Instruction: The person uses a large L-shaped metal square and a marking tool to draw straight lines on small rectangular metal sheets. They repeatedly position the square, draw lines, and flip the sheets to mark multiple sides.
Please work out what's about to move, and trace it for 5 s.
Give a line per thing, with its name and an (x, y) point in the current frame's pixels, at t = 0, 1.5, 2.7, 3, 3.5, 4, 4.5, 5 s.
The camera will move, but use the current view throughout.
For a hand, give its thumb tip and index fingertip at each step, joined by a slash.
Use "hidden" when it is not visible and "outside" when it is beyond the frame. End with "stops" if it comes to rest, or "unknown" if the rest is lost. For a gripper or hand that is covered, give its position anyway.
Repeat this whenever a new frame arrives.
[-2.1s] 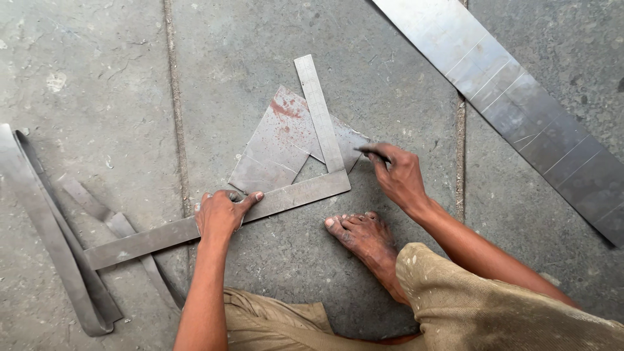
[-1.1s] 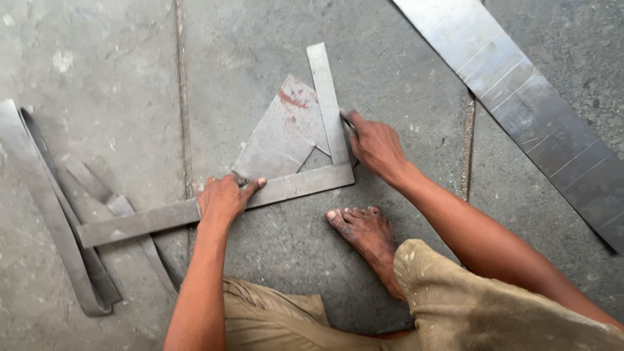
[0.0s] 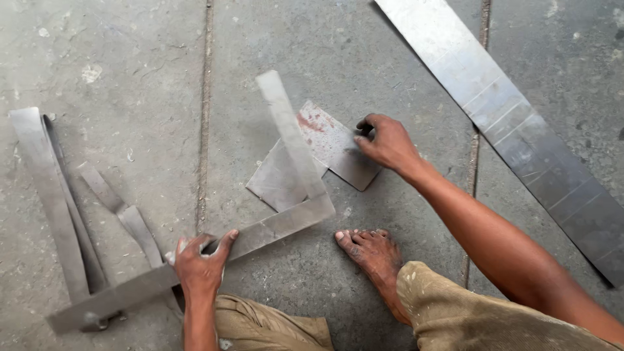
large L-shaped metal square: (270, 230) (320, 210) (321, 210) (303, 205) (244, 193) (224, 188) (233, 195) (253, 203)
small notched metal sheet with red stains: (314, 148) (356, 107) (356, 107) (356, 107) (348, 117) (313, 149) (298, 169) (301, 172)
small dark marking tool: (362, 131) (410, 151) (377, 177) (398, 158) (371, 160) (343, 162) (361, 126) (386, 139)
left hand: (238, 233)/(217, 237) (298, 222)/(265, 234) (296, 217)/(270, 228) (275, 213)/(258, 224) (211, 230)/(200, 246) (196, 225)/(192, 243) (203, 224)/(196, 239) (222, 220)/(202, 231)
right hand: (360, 138)/(364, 129) (413, 154)/(412, 144) (384, 182)/(377, 174) (405, 169)/(395, 154) (368, 127)/(374, 129) (338, 171)/(337, 168) (348, 135)/(355, 127) (381, 139)/(381, 134)

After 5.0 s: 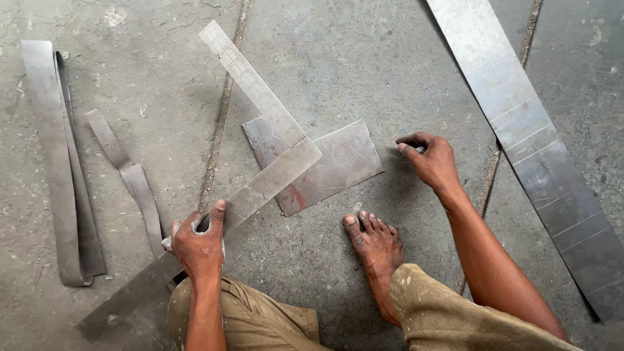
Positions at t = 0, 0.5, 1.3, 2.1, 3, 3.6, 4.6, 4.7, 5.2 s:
large L-shaped metal square: (259, 192) (237, 173) (235, 174) (254, 161) (266, 150) (270, 150) (269, 148) (271, 149) (297, 169)
small notched metal sheet with red stains: (314, 170) (314, 170) (310, 171) (352, 151) (344, 153) stops
small dark marking tool: (406, 147) (397, 133) (331, 134) (391, 160) (382, 166) (398, 157) (393, 173) (395, 173) (377, 164)
left hand: (225, 206)/(201, 214) (203, 202)/(202, 225) (202, 204)/(199, 224) (244, 194)/(206, 191) (250, 176)/(218, 155) (252, 176)/(224, 158) (254, 173)/(224, 154) (256, 173)/(224, 152) (279, 193)/(256, 173)
right hand: (402, 147)/(401, 142) (387, 135)/(388, 126) (331, 152)/(329, 131) (375, 158)/(384, 161) (363, 169)/(384, 174) (385, 166)/(391, 154) (387, 174)/(386, 167) (389, 172)/(388, 164) (381, 155)/(377, 152)

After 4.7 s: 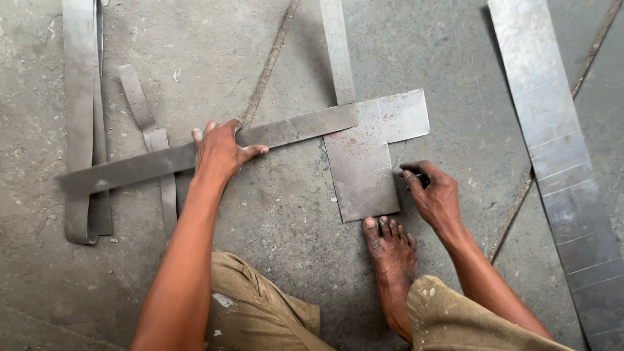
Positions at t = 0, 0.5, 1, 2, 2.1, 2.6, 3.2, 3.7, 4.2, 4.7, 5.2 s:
large L-shaped metal square: (288, 132) (311, 157) stops
small dark marking tool: (411, 175) (394, 163) (397, 154) (362, 180) (362, 178) (354, 168) (349, 168) stops
left hand: (270, 154)/(238, 126) (291, 178)/(268, 154) (293, 175)/(271, 151) (292, 179)/(271, 151) (292, 179)/(271, 155) stops
right hand: (406, 173)/(405, 166) (400, 155)/(395, 152) (408, 153)/(404, 147) (362, 185)/(358, 175) (363, 185)/(359, 175) (352, 173)/(352, 164) (348, 173)/(347, 163) (350, 169)/(349, 166) (347, 167)/(349, 164) (351, 170)/(351, 166) (351, 171)/(352, 166)

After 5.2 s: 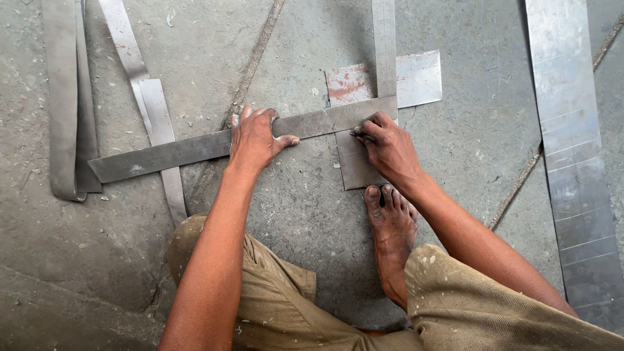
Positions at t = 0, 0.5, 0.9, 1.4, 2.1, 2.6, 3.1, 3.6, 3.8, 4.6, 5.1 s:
large L-shaped metal square: (322, 122) (324, 124) (322, 135) (325, 158) (323, 157) (326, 160) (326, 159) (325, 157) (312, 171) (300, 182) (301, 183)
small dark marking tool: (358, 134) (358, 132) (409, 152) (436, 160) (361, 170) (364, 174) (359, 170) (365, 178) (428, 153) (428, 168) (419, 196)
left hand: (299, 145)/(277, 120) (300, 146)/(276, 121) (301, 157)/(277, 131) (303, 175)/(282, 150) (300, 178)/(278, 151) (301, 179)/(277, 152) (300, 181)/(278, 153) (302, 181)/(281, 152) (290, 180)/(267, 165) (276, 178)/(246, 181) (276, 179)/(248, 180)
right hand: (361, 137)/(362, 132) (371, 137)/(363, 132) (404, 154)/(400, 147) (432, 162)/(435, 153) (364, 176)/(360, 167) (366, 179)/(362, 169) (364, 177)/(359, 168) (372, 184)/(366, 177) (422, 160)/(425, 153) (424, 170)/(424, 157) (426, 202)/(423, 193)

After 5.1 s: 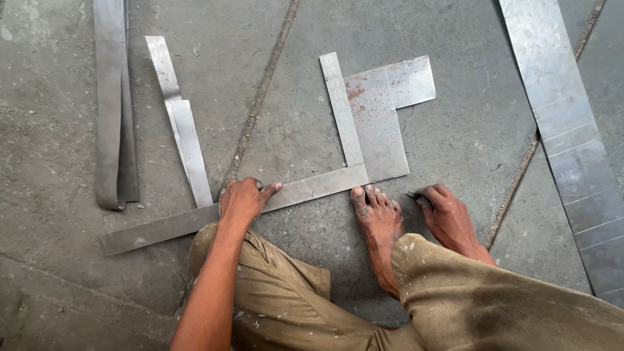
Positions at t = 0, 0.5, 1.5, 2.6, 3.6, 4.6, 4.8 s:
large L-shaped metal square: (304, 190) (305, 190) (307, 192) (275, 123) (258, 135) stops
small notched metal sheet with red stains: (378, 110) (378, 110) (378, 110) (386, 106) (323, 172) (307, 160) (308, 161)
small dark marking tool: (414, 196) (359, 122) (372, 127) (443, 154) hidden (397, 124) (397, 124)
left hand: (281, 187)/(256, 190) (281, 187)/(257, 190) (283, 188)/(260, 196) (235, 148)/(223, 170) (237, 157)/(262, 157) (247, 155)/(252, 158) (246, 155)/(251, 157)
right hand: (421, 201)/(417, 193) (369, 134)/(365, 120) (377, 141)/(371, 128) (420, 155)/(424, 150) (386, 129)/(384, 138) (389, 158)/(388, 161) (388, 161)/(393, 165)

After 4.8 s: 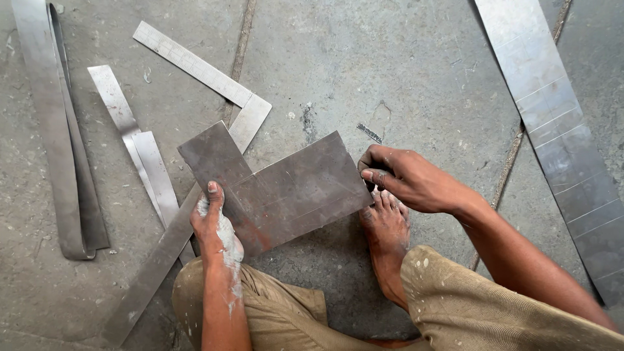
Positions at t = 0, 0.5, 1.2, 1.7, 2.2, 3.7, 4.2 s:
large L-shaped metal square: (224, 156) (224, 156) (224, 156) (224, 156) (224, 156) (138, 163) (277, 161)
small notched metal sheet with red stains: (275, 195) (277, 197) (282, 196) (274, 196) (284, 185) (313, 172) (313, 172)
small dark marking tool: (370, 133) (370, 133) (370, 133) (370, 133) hidden (370, 120) (405, 117)
left hand: (212, 186)/(221, 183) (218, 187)/(227, 187) (227, 185)/(235, 186) (226, 185)/(235, 184) (267, 165)/(266, 169) (151, 202)/(102, 193) (259, 192)/(231, 168)
right hand: (364, 176)/(370, 177) (381, 154)/(371, 162) (373, 169)/(371, 169) (368, 163)/(373, 163) (343, 172)/(335, 165) (362, 126)/(370, 118) (392, 119)/(399, 114)

